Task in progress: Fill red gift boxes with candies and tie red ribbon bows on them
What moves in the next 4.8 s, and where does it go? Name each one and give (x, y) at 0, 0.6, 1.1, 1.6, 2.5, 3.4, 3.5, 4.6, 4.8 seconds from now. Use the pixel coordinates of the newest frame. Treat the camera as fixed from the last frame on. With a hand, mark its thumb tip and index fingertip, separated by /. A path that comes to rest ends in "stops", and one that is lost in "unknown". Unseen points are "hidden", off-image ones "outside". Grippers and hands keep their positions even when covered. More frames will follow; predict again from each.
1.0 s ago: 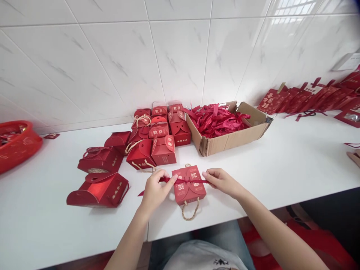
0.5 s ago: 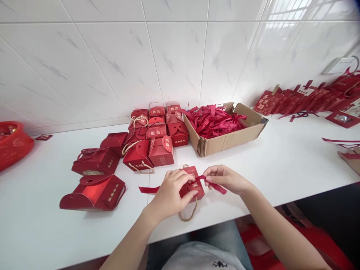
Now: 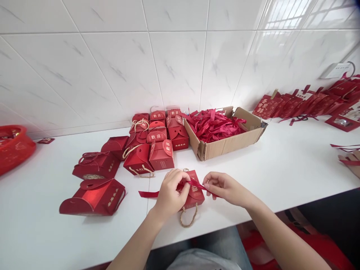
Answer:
red gift box with rope handle: (191, 191) (191, 193) (190, 195) (188, 196) (186, 196) (185, 196) (185, 196) (184, 200) (182, 202)
red satin ribbon: (193, 184) (194, 187) (194, 183) (193, 183) (190, 182) (186, 187) (186, 187) (185, 188) (186, 191)
left hand: (185, 183)/(188, 184) (188, 182)/(190, 181) (185, 178)/(187, 179) (185, 177)/(187, 177) (183, 176)/(185, 175) (174, 183)/(166, 183) (175, 183)/(168, 192) (182, 182)/(175, 192) (192, 172)/(189, 179)
right hand: (203, 186)/(206, 189) (202, 195)/(202, 193) (197, 185)/(199, 187) (196, 184)/(195, 182) (192, 181)/(192, 186) (190, 189)/(186, 190) (190, 190)/(187, 192) (185, 184)/(180, 182) (183, 188)/(182, 195)

